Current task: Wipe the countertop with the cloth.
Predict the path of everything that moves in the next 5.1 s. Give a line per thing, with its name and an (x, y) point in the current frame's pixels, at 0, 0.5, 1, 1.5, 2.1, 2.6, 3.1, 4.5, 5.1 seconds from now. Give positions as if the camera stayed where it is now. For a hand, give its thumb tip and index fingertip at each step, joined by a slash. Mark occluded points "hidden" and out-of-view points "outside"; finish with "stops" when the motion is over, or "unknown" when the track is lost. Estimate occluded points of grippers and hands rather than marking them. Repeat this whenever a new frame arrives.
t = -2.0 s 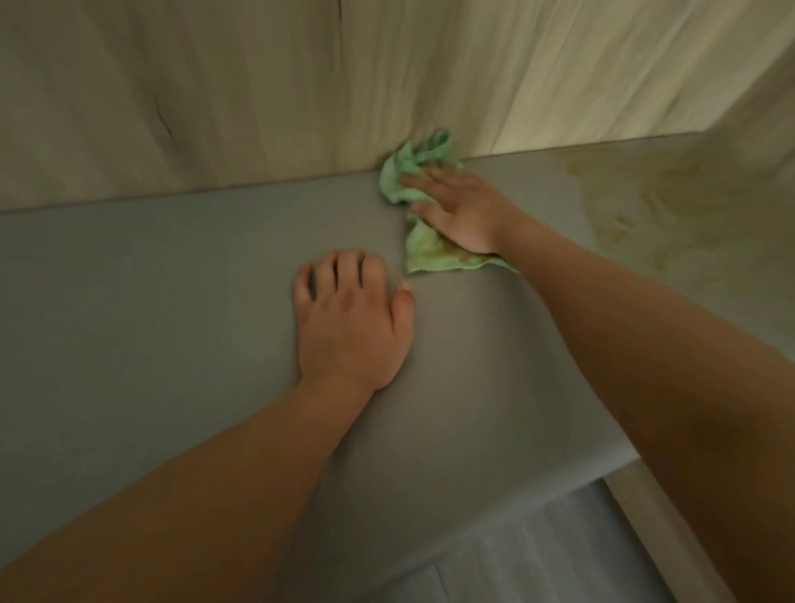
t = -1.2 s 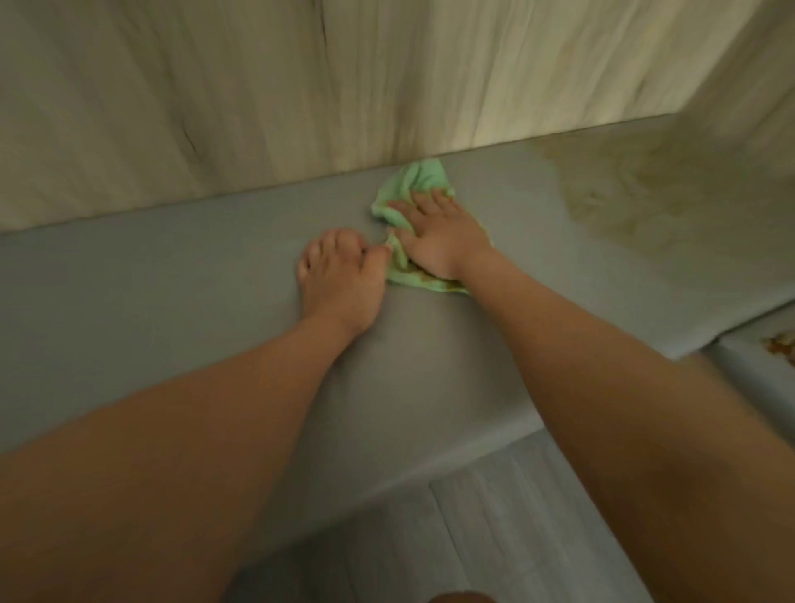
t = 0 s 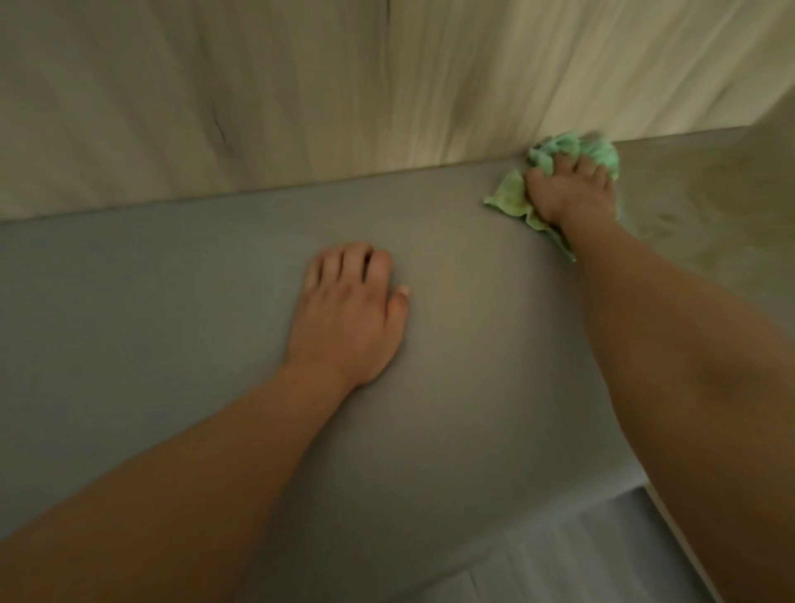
green cleaning cloth: (556, 187) (432, 264) (499, 385) (528, 428) (567, 434) (529, 434) (401, 323) (406, 266) (373, 368)
left hand: (398, 289)/(376, 271) (373, 248)/(360, 245) (383, 286)/(375, 294) (411, 396)/(422, 371) (528, 441)/(521, 448) (595, 206)/(569, 240) outside (173, 284)/(175, 274) (205, 309)/(189, 248)
right hand: (535, 169)/(566, 153) (401, 269)/(408, 228) (496, 397)/(476, 332) (547, 378)/(518, 342) (620, 440)/(621, 447) (528, 416)/(622, 343) (653, 122)/(598, 148) (592, 302)/(573, 300) (516, 302)/(534, 271)

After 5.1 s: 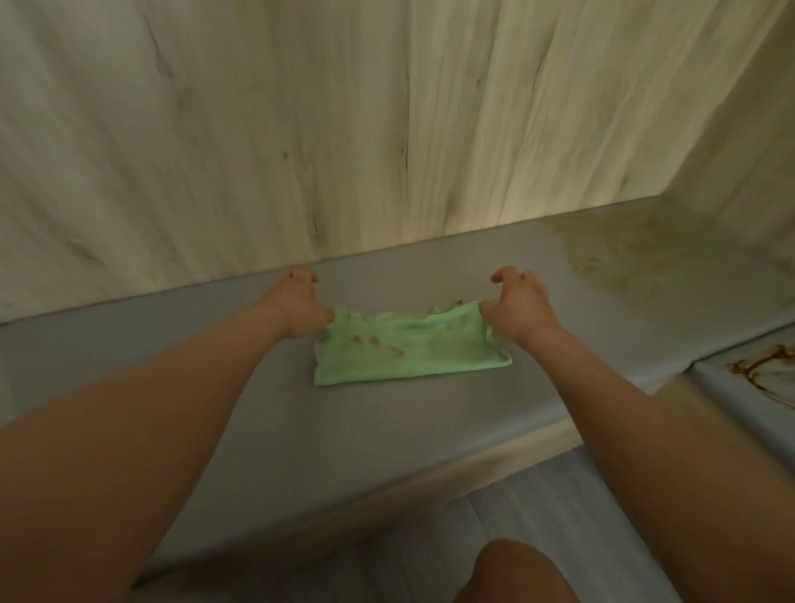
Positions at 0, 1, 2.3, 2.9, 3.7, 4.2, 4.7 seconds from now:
green cleaning cloth: (410, 344) (487, 356) (663, 318) (666, 315) (581, 256) (570, 235) (541, 241)
left hand: (327, 313)/(314, 287) (418, 327)/(418, 336) (554, 309)/(522, 255) (563, 314)/(516, 262) (554, 319)/(510, 265) stops
right hand: (484, 304)/(494, 289) (463, 337)/(500, 312) (646, 297)/(689, 290) (643, 298)/(684, 297) (564, 245)/(580, 236) (573, 214)/(585, 207) (533, 225)/(532, 225)

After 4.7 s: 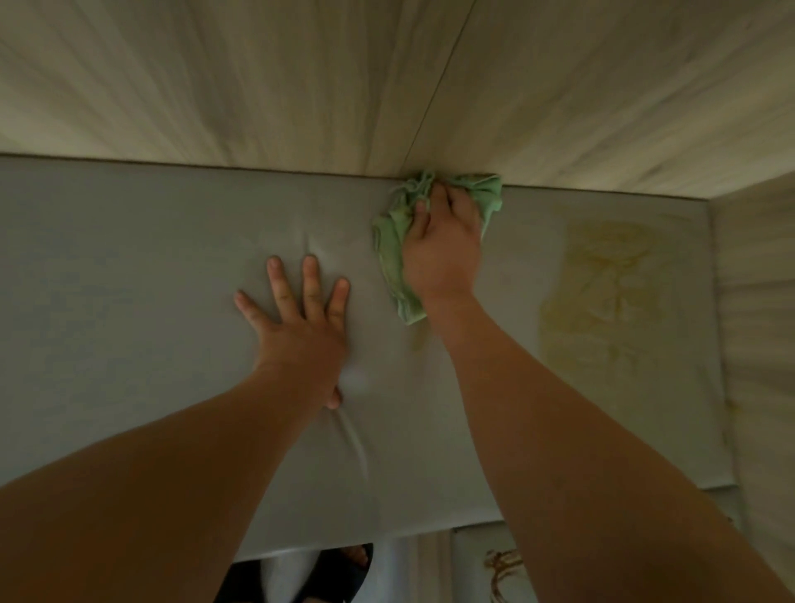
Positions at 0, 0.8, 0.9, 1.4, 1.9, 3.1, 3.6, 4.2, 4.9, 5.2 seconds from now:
green cleaning cloth: (429, 236) (441, 329) (462, 281) (390, 410) (421, 423) (674, 419) (674, 411) (660, 377) (661, 367) (664, 359)
left hand: (344, 393)/(333, 274) (342, 394)/(335, 274) (341, 393)/(337, 274) (343, 382)/(335, 275) (346, 390)/(342, 288) (511, 398)/(507, 321) (547, 369)/(516, 302) (524, 372)/(505, 280) (526, 372)/(505, 282) (523, 367)/(502, 280)
right hand: (425, 205)/(439, 192) (410, 327)/(441, 278) (437, 266)/(475, 227) (359, 423)/(381, 373) (389, 436)/(407, 384) (653, 458)/(650, 451) (675, 438)/(729, 466) (675, 348)/(723, 361) (670, 356)/(712, 341) (689, 322)/(724, 332)

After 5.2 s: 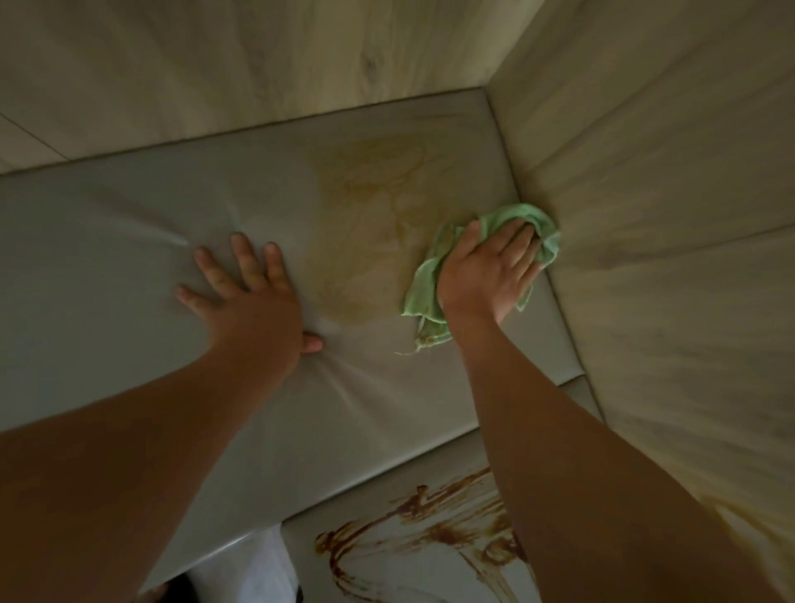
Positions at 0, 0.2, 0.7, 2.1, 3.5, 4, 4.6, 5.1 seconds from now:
green cleaning cloth: (475, 271) (462, 222) (426, 153) (424, 237) (282, 362) (381, 400) (480, 342) (380, 344)
left hand: (325, 328)/(262, 241) (325, 328)/(262, 242) (326, 327)/(262, 239) (327, 328)/(261, 240) (182, 403)/(160, 402) (254, 488)/(273, 457) (243, 399)/(230, 362) (207, 375)/(189, 335)
right hand: (478, 225)/(525, 223) (454, 179)/(497, 166) (427, 100)/(427, 112) (407, 224)/(425, 191) (370, 322)/(367, 309) (474, 396)/(486, 379) (462, 312)/(517, 288) (366, 330)/(421, 279)

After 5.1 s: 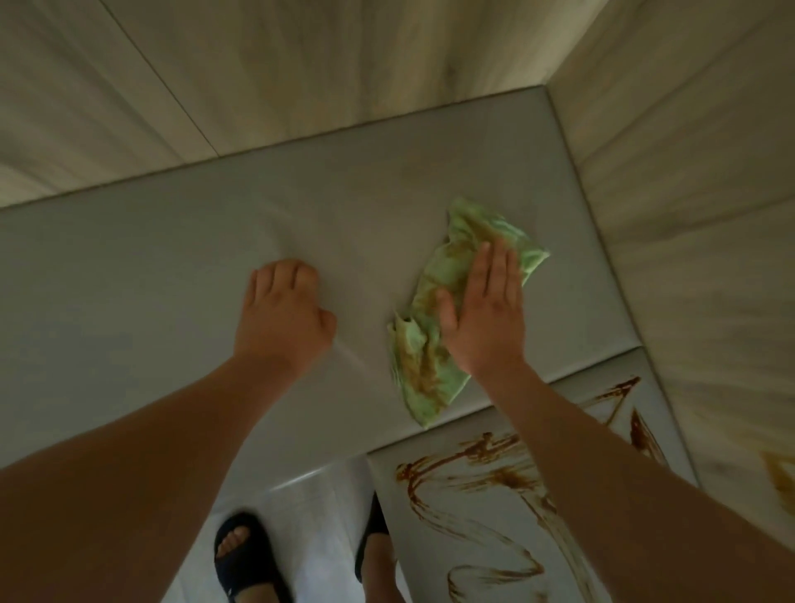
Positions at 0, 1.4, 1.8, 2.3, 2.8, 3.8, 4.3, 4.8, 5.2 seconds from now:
green cleaning cloth: (453, 305) (370, 220) (466, 182) (248, 221) (451, 300) (546, 332) (326, 348) outside outside
left hand: (322, 317)/(304, 289) (327, 322)/(268, 224) (326, 319)/(266, 222) (109, 343)/(95, 321) (275, 393)/(276, 358) (337, 382)/(313, 309) (82, 470)/(103, 442) outside outside
right hand: (443, 290)/(489, 250) (367, 196)/(369, 162) (442, 142)/(485, 124) (204, 225)/(227, 184) (431, 277)/(459, 238) (546, 306)/(595, 310) (277, 336)/(351, 312) outside outside

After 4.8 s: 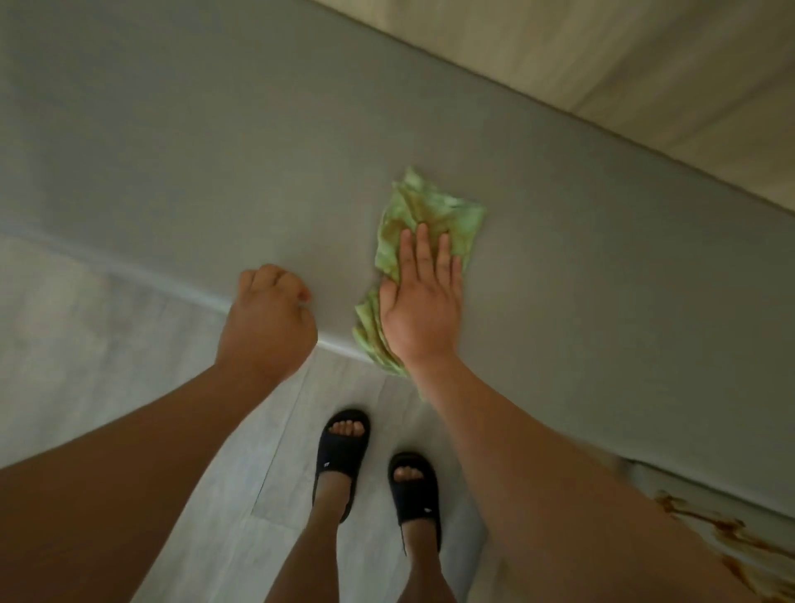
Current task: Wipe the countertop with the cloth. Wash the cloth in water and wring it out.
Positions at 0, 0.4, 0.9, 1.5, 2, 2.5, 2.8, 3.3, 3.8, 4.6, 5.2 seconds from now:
green cleaning cloth: (414, 267) (307, 312) outside hidden hidden hidden outside hidden hidden hidden hidden
left hand: (287, 308)/(299, 299) (184, 401)/(211, 398) outside unknown
right hand: (390, 278)/(409, 237) (300, 354)/(298, 329) (60, 593)/(48, 598) unknown

